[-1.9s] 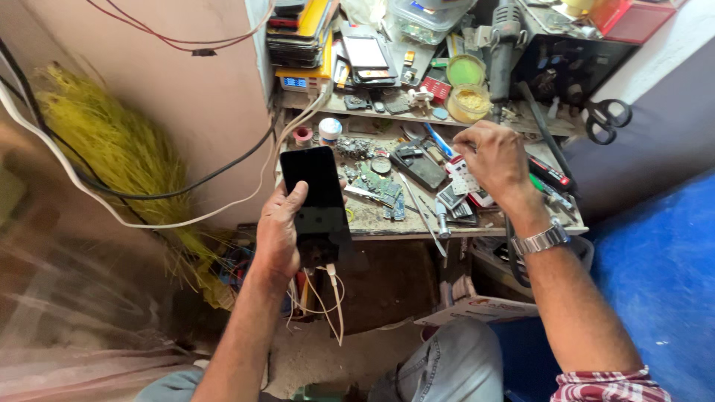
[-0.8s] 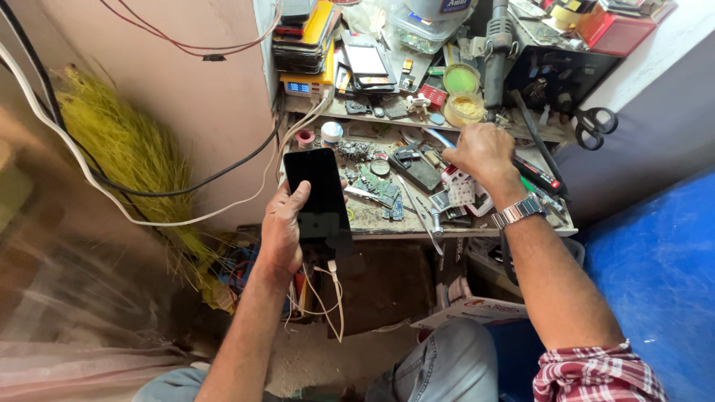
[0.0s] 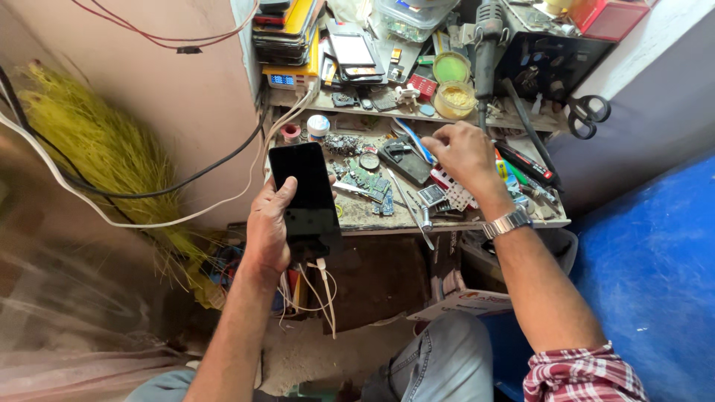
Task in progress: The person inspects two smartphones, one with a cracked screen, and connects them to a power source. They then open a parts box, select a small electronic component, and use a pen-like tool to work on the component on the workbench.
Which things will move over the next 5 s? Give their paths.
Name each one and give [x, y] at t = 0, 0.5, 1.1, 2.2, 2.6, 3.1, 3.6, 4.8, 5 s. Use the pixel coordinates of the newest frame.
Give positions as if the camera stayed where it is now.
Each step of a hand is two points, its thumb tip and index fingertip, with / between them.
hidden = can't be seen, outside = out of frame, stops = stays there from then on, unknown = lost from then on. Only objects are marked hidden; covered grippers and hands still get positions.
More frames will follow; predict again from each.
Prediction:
blue and white toothbrush: [416, 141] [415, 136] [466, 165] stops
small crumpled rag: hidden hidden hidden hidden [537, 123] [587, 123] [542, 145] [540, 141] [556, 125]
right hand: [424, 140]/[436, 139] [438, 154]/[445, 150] [480, 179]/[488, 177] [520, 137]/[531, 141] [548, 121]/[546, 123] [599, 98]/[600, 95] [528, 156]/[536, 152] [533, 153]/[537, 138] [543, 135]/[554, 115]

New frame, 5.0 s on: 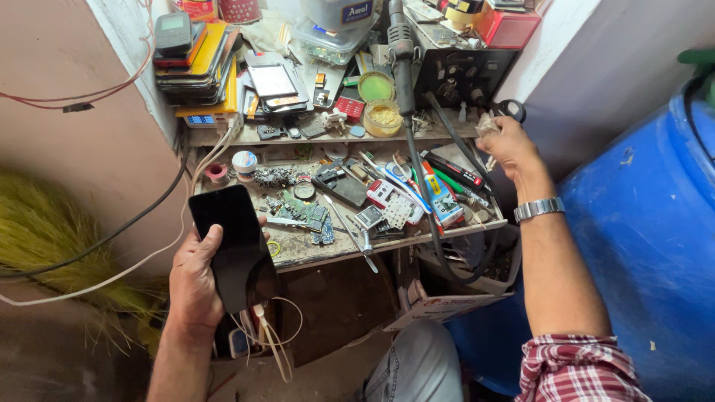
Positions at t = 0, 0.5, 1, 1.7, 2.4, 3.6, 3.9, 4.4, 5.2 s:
large black smartphone: [234, 248] [237, 248] [237, 244] [234, 248] [237, 248] [247, 359] [246, 360] [246, 354] [220, 384]
small crumpled rag: [487, 130] [471, 145] [461, 149] [443, 157] stops
white charging cable: [275, 346] [277, 346] [274, 341] [264, 345] [272, 346] outside outside outside outside
left hand: [217, 225]/[233, 208] [221, 226]/[237, 208] [220, 225]/[236, 207] [215, 229]/[233, 211] [218, 228]/[234, 208] [222, 342]/[243, 320] [221, 342]/[242, 318] [224, 341]/[234, 316] [191, 399]/[238, 328]
right hand: [479, 140]/[485, 119] [475, 141]/[474, 139] [407, 132]/[411, 133] [339, 145]/[365, 152] [347, 297]/[351, 291] [280, 385]/[270, 377] [280, 386]/[269, 380] [278, 386]/[269, 372] [242, 387]/[228, 371]

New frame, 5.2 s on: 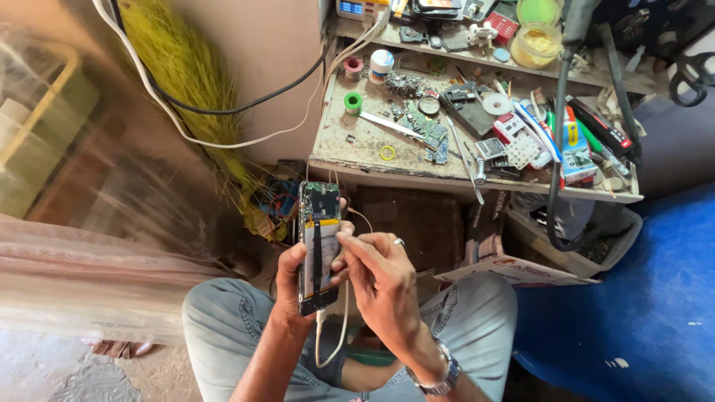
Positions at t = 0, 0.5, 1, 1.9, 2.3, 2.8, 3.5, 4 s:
large black smartphone: [320, 247] [320, 251] [324, 252] [327, 255] [326, 255] [322, 255] [331, 239] [340, 230]
white charging cable: [317, 346] [319, 350] [321, 349] [321, 352] [319, 353] [316, 351] [334, 336] [340, 330]
left hand: [299, 247]/[340, 209] [299, 250]/[333, 244] [308, 258]/[331, 247] [315, 264]/[343, 235] [313, 264]/[341, 238] [327, 260]/[323, 204] [321, 234]/[301, 194] [326, 248]/[331, 231]
right hand: [345, 252]/[338, 235] [334, 246]/[327, 223] [338, 249]/[326, 224] [351, 242]/[342, 225] [343, 249]/[334, 231] [347, 248]/[341, 231] [355, 251]/[341, 238] [364, 240]/[351, 233]

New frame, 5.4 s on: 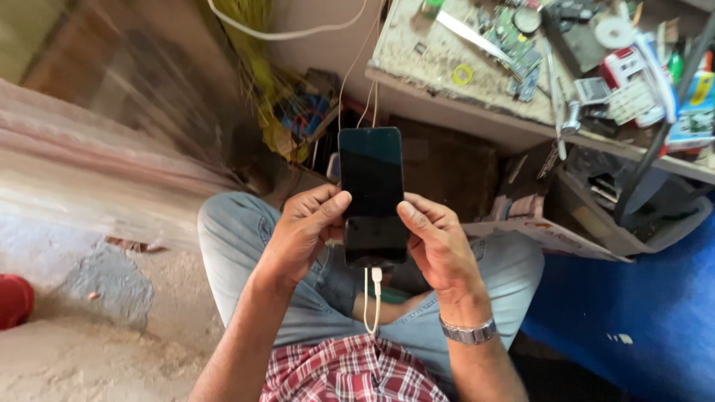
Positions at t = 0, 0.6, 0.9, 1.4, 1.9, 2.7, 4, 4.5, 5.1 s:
large black smartphone: [373, 197] [363, 233] [368, 231] [375, 228] [387, 241] [377, 241] [380, 234] stops
white charging cable: [378, 308] [366, 335] [371, 335] [376, 330] [391, 339] [382, 332] stops
left hand: [342, 194]/[356, 203] [348, 205]/[345, 236] [320, 199]/[357, 216] [351, 225]/[370, 231] [367, 239]/[371, 262] [383, 259]/[378, 240] [388, 275]/[385, 228] stops
right hand: [403, 204]/[387, 194] [393, 251]/[378, 234] [399, 244]/[384, 232] [397, 240]/[387, 218] [420, 207]/[398, 225] [407, 237]/[394, 236] [413, 230]/[397, 233] stops

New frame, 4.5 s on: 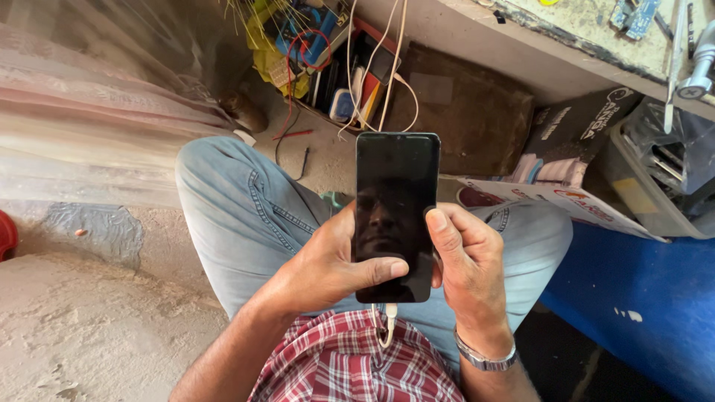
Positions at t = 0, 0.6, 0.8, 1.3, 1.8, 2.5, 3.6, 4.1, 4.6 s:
large black smartphone: [395, 217] [396, 216] [395, 216] [395, 216] [395, 215] [395, 216] [389, 213] [329, 173] [286, 129]
white charging cable: [390, 333] [389, 332] [387, 332] [386, 327] [385, 326] [383, 320] [379, 315] [342, 271] [318, 216]
left hand: [405, 270]/[406, 208] [402, 271]/[403, 204] [401, 270]/[404, 206] [399, 272]/[403, 209] [396, 268]/[405, 212] [392, 270]/[404, 209] [391, 267]/[393, 208] [321, 192]/[326, 174] [281, 141]/[287, 119]
right hand: [437, 216]/[414, 217] [437, 217]/[415, 222] [437, 216]/[415, 223] [436, 217]/[415, 221] [436, 217]/[418, 220] [435, 222]/[416, 225] [430, 219]/[409, 217] [389, 198]/[378, 189] [409, 139]/[409, 136]

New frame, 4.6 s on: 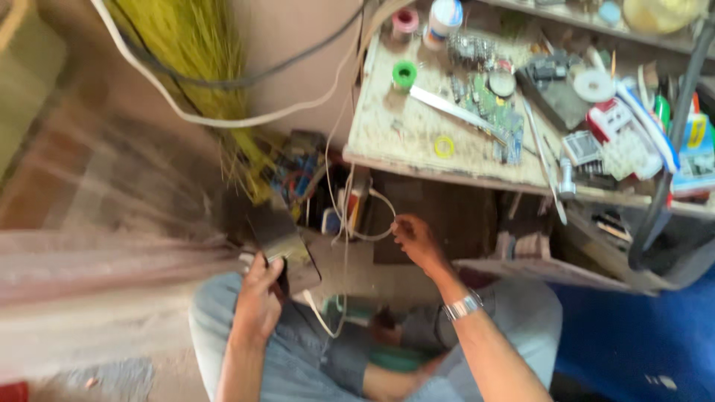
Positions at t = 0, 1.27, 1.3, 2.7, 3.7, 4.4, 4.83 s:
small smartphone with light rim: hidden [389, 216] [391, 223] [406, 275] stops
white charging cable: [322, 320] [306, 320] [306, 322] [305, 329] stops
white charging cable: [392, 209] [389, 277] [392, 287] [413, 395] [402, 394] [406, 394] [406, 388]
right hand: [394, 225]/[393, 220] [397, 231]/[391, 220] [400, 236]/[393, 222] [427, 266]/[391, 266] [449, 252]/[401, 256] stops

